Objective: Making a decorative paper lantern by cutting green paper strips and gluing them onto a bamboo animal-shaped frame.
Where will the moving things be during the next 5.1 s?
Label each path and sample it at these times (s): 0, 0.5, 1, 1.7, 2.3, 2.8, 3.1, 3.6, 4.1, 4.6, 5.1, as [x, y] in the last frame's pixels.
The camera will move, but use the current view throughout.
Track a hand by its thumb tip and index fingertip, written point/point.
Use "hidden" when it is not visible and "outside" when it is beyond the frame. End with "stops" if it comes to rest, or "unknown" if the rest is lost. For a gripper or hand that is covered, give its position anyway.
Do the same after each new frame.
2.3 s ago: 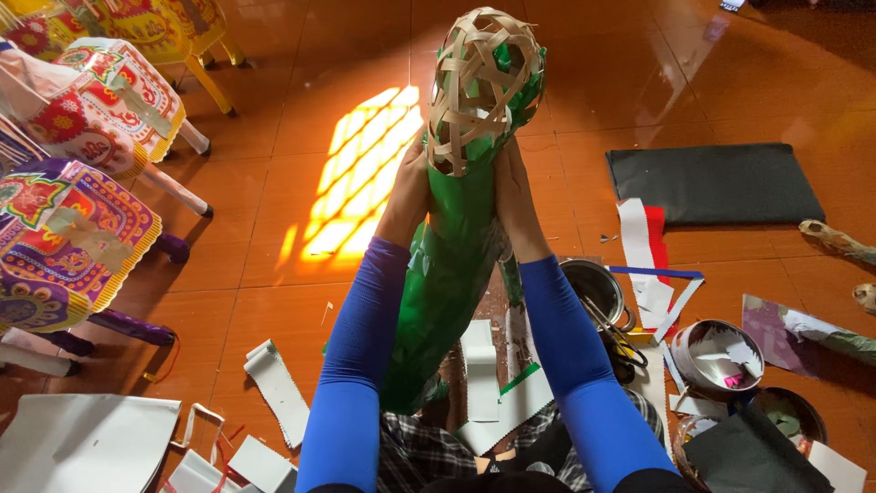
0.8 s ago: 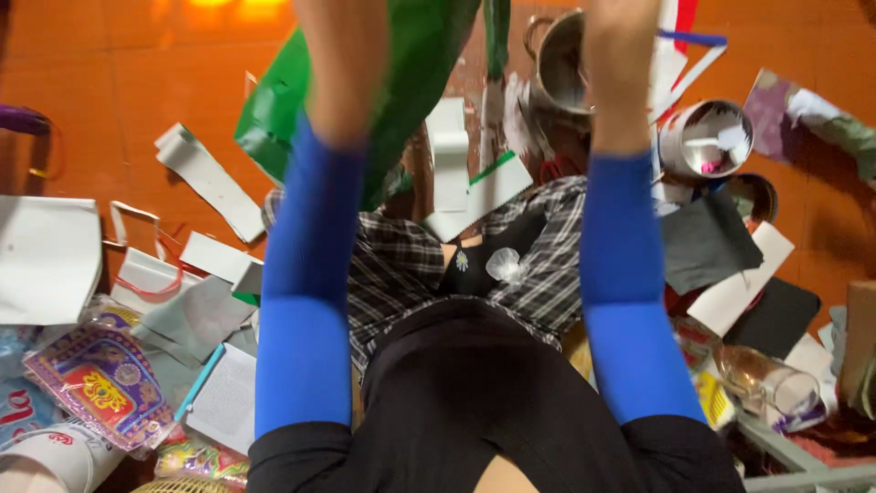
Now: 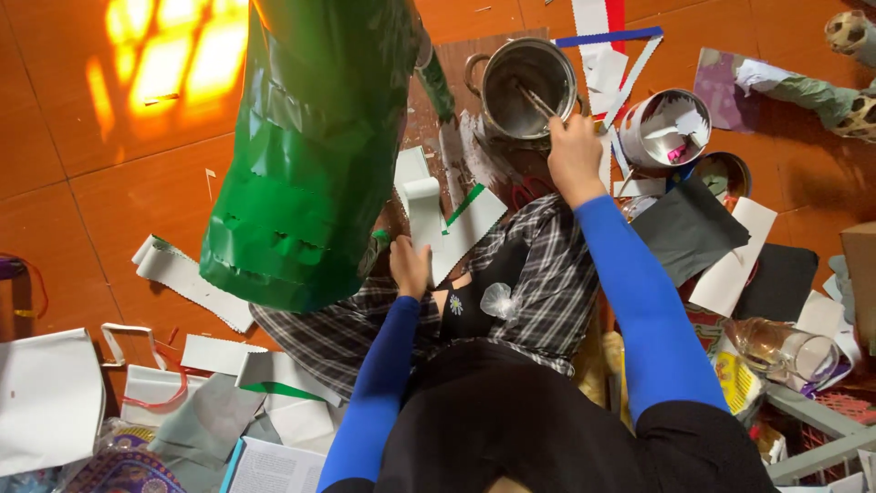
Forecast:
wooden glue stick: [539, 105] [510, 145] [435, 224] [452, 267] [424, 228] [429, 213] [474, 179] [574, 148] stops
green paper strip with white back: [426, 219] [422, 218] [430, 233] [436, 230] [432, 237] [426, 225] [424, 212] [437, 201] [448, 207] outside outside
left hand: [428, 244]/[410, 241] [422, 249]/[418, 231] [428, 239]/[427, 231] [418, 232]/[427, 225] [421, 241]/[429, 231] [418, 235]/[428, 230] [413, 227]/[424, 218] [415, 210]/[427, 204] [421, 225]/[418, 219] [200, 4]/[230, 4] outside
right hand: [559, 137]/[553, 123] [523, 177]/[514, 169] [477, 243]/[456, 225] [493, 311]/[479, 275] [453, 239]/[429, 221] [460, 231]/[438, 210] [492, 207]/[479, 195] [474, 231]/[466, 215] [455, 225]/[458, 197] outside outside

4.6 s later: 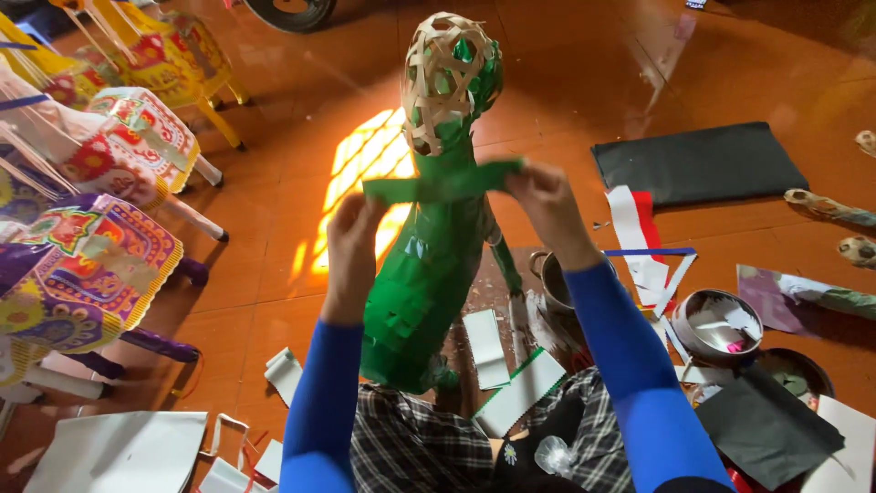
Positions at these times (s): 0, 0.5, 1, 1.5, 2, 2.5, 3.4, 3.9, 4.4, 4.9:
green paper strip with white back: [443, 183] [434, 147] [434, 152] [435, 156] [430, 140] [432, 152] stops
green paper strip with white back: hidden hidden hidden hidden hidden hidden [508, 391] [496, 401] [497, 378] [494, 375]
left hand: [375, 199]/[386, 201] [397, 124]/[406, 125] [412, 127]/[409, 110] [419, 132]/[414, 111] [397, 135]/[404, 123] [385, 137]/[414, 157] [476, 417]/[481, 416] [473, 394]/[487, 396] [492, 393]/[502, 389] [493, 395]/[501, 385]
right hand: [509, 176]/[494, 168] [480, 136]/[474, 132] [473, 134]/[466, 134] [468, 137]/[460, 136] [478, 129]/[478, 128] [478, 115]/[482, 117] [485, 384]/[487, 372] [489, 379]/[482, 372] [503, 414]/[513, 387] [613, 327]/[607, 314]

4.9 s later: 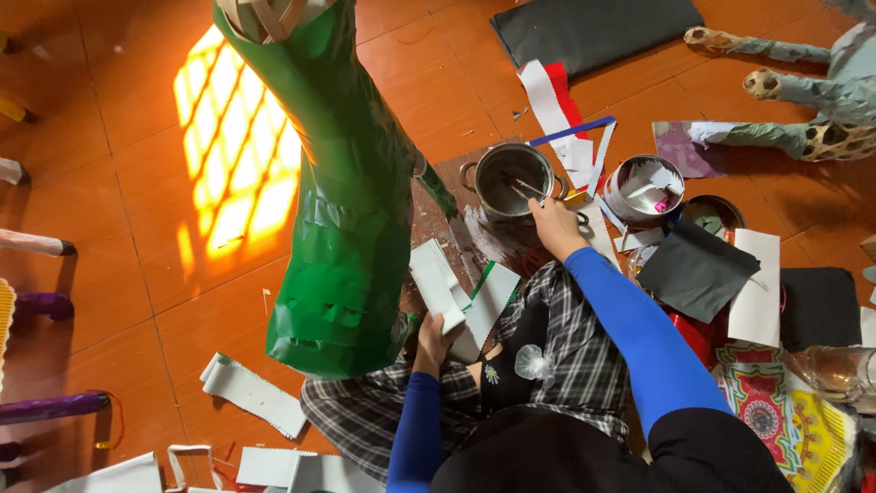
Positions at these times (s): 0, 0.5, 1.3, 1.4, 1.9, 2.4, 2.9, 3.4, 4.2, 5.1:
wooden glue stick: [528, 196] [497, 223] [431, 285] [415, 289] [416, 306] [443, 316] [391, 273] [418, 257] [559, 196] [559, 196]
green paper strip with white back: [438, 292] [437, 301] [439, 304] [445, 312] [450, 302] [450, 308] [439, 305] [437, 292] [421, 258] [442, 256]
left hand: [442, 311]/[446, 298] [435, 312]/[444, 303] [438, 309]/[426, 296] [443, 313]/[433, 300] [422, 308]/[429, 293] [427, 304]/[436, 294] [431, 308]/[436, 298] [433, 304]/[440, 298] [413, 273]/[426, 258] [424, 271]/[419, 268]
right hand: [541, 215]/[533, 203] [513, 257]/[517, 235] [481, 290]/[467, 276] [476, 296]/[458, 286] [493, 316]/[479, 305] [512, 329]/[497, 320] [448, 289]/[426, 275] [472, 277]/[457, 268] [453, 246]/[451, 243] [450, 256]/[448, 248]

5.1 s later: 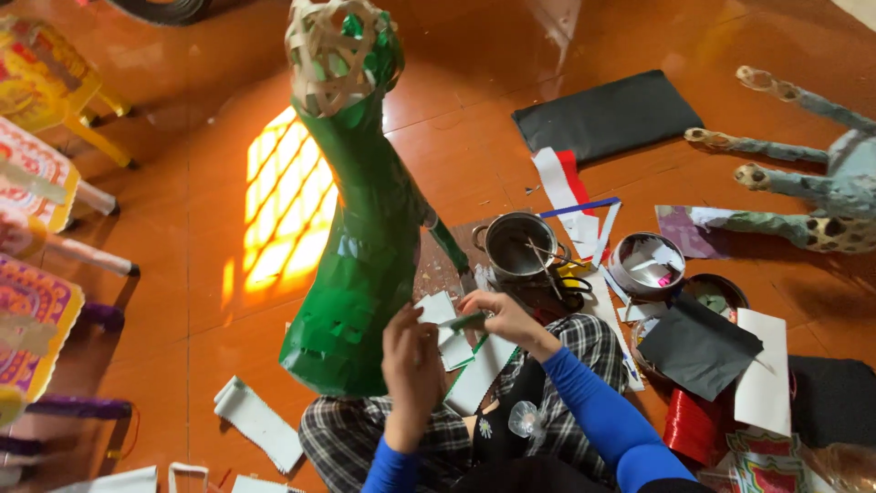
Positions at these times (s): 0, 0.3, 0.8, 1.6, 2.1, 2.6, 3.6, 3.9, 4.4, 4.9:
green paper strip with white back: [457, 325] [392, 244] [358, 118] [361, 128] [353, 120] stops
left hand: [435, 331]/[430, 327] [345, 272]/[353, 260] [290, 102]/[308, 103] [333, 111]/[333, 102] [291, 117]/[329, 153] [275, 112]/[330, 104] [365, 37]/[346, 27] [364, 26]/[360, 19] [380, 52]/[361, 29] [355, 30]/[352, 16]
right hand: [467, 327]/[464, 319] [458, 214]/[445, 215] [405, 117]/[405, 124] [393, 124]/[397, 127] [395, 99]/[413, 68] [422, 105]/[426, 73] [402, 55]/[397, 44] [386, 42]/[367, 20] [371, 44]/[364, 32] [368, 28]/[366, 26]

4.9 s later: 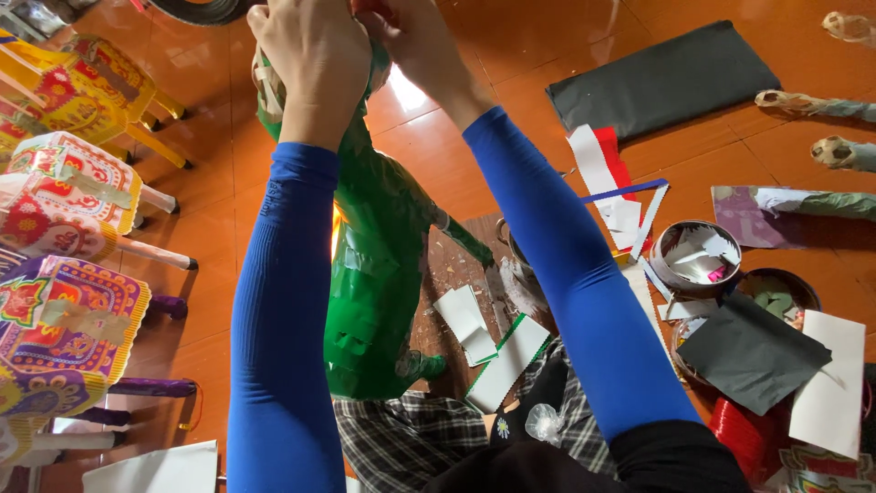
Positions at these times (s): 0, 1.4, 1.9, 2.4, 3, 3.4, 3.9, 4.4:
wooden glue stick: [537, 306] [537, 306] [537, 306] [537, 306] [537, 306] [537, 306] [578, 295] [534, 321]
green paper strip with white back: hidden hidden [421, 373] [421, 373] [473, 348] [491, 367] [499, 378] [491, 376]
left hand: [342, 15]/outside [220, 8]/[241, 6] [271, 120]/[335, 131] [287, 269]/[310, 237] [498, 423]/[507, 420] [497, 393]/[510, 393] [510, 398]/[518, 386] [500, 390]/[511, 383]

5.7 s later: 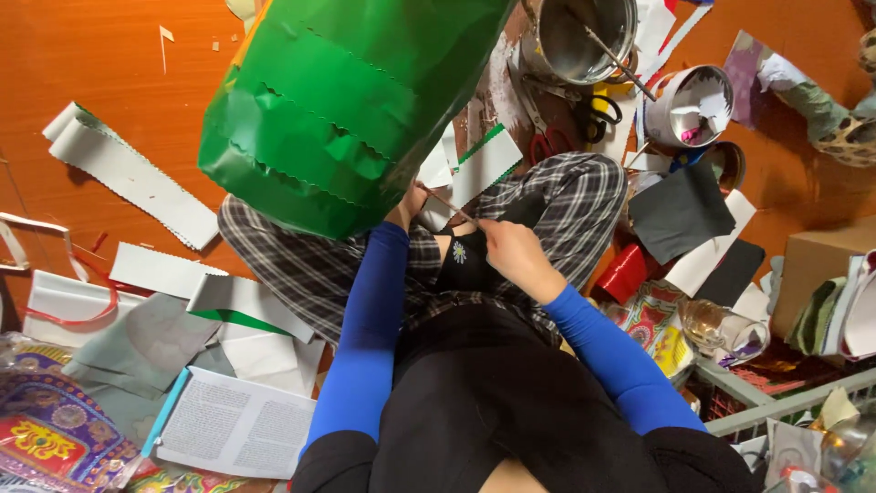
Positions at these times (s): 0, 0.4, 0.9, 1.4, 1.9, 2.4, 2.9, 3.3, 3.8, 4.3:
wooden glue stick: [448, 204] [453, 147] [460, 120] [560, 70] [670, 85] [670, 85] hidden hidden hidden hidden
green paper strip with white back: [434, 167] [422, 168] [426, 149] [442, 122] [542, 187] [748, 333] hidden hidden hidden hidden
left hand: [445, 186]/[423, 148] [403, 159]/[411, 150] [401, 152]/[414, 144] [409, 136]/[426, 131] [425, 124]/[443, 108] [478, 131]/[475, 119] outside unknown
right hand: [495, 236]/[484, 222] [479, 185]/[458, 154] [465, 156]/[451, 126] [548, 104]/[543, 80] [490, 150]/[484, 144] [510, 147]/[521, 106] outside unknown

